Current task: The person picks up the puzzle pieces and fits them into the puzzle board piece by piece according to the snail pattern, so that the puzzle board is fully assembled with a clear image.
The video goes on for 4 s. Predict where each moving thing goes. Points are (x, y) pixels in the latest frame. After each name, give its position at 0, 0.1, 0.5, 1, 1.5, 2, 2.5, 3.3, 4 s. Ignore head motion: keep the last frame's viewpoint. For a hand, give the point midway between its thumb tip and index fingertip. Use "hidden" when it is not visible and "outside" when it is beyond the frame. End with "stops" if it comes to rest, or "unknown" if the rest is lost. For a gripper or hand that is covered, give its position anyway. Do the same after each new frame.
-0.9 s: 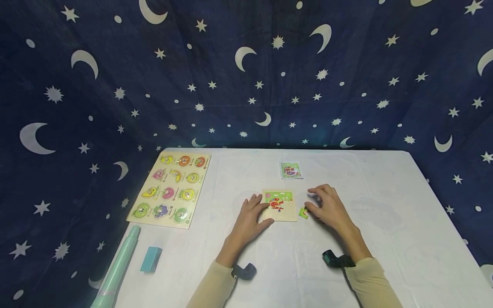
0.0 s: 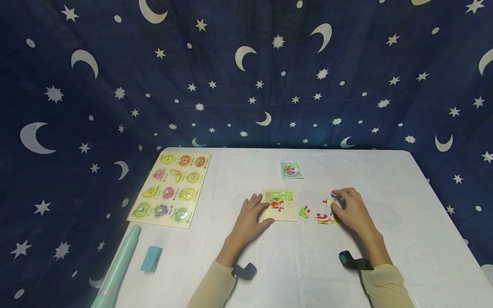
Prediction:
white, red and green jigsaw edge piece: (328, 203) (328, 203) (329, 203) (329, 203) (329, 203) (328, 203) (314, 201) (290, 203) (288, 204)
right hand: (337, 199) (339, 200) (339, 202) (338, 203) (339, 203) (337, 200) (323, 198) (299, 200) (293, 202)

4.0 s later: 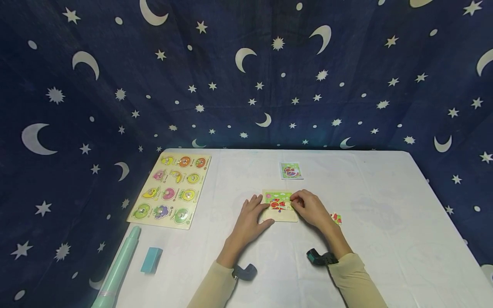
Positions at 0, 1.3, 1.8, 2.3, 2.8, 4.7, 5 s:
right hand: (293, 203) (287, 206) (288, 205) (295, 204) (304, 209) (309, 208) (308, 206)

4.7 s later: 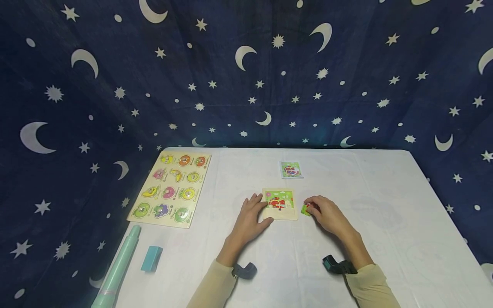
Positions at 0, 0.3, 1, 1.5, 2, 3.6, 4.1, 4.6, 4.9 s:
mostly green jigsaw corner piece: (307, 210) (305, 208) (289, 208) (279, 210) (273, 212) stops
right hand: (309, 207) (309, 205) (291, 204) (281, 206) (274, 208) (271, 212) (273, 209) (281, 208) (287, 209)

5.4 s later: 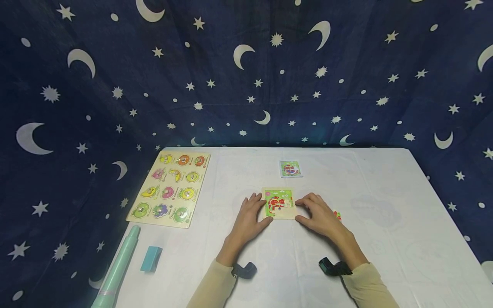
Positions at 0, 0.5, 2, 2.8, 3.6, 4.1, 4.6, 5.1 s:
purple, red and green jigsaw edge piece: (322, 216) (322, 216) (322, 215) (310, 209) (288, 207) (281, 210) stops
right hand: (298, 212) (309, 214) (321, 218) (311, 207) (290, 206) (283, 208) (279, 210) (279, 211)

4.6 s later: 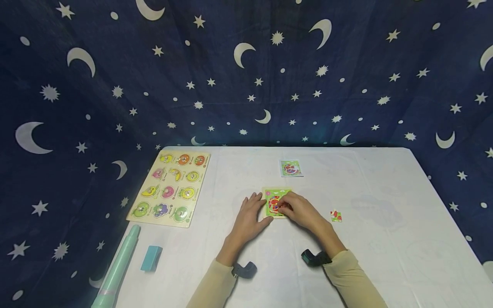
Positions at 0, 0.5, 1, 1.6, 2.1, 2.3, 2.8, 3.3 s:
right hand: (280, 210) (280, 211) (279, 210) (288, 208) (297, 208) (301, 208) (314, 209) (328, 210)

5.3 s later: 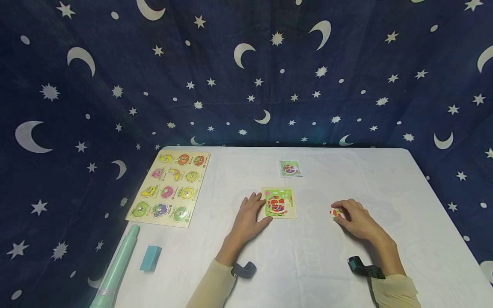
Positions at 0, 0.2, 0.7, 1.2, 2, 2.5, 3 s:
red and green jigsaw corner piece: (336, 213) (336, 213) (337, 213) (337, 212) (316, 206) (299, 205) hidden
right hand: (337, 214) (337, 215) (338, 215) (337, 215) (318, 205) (301, 204) unknown

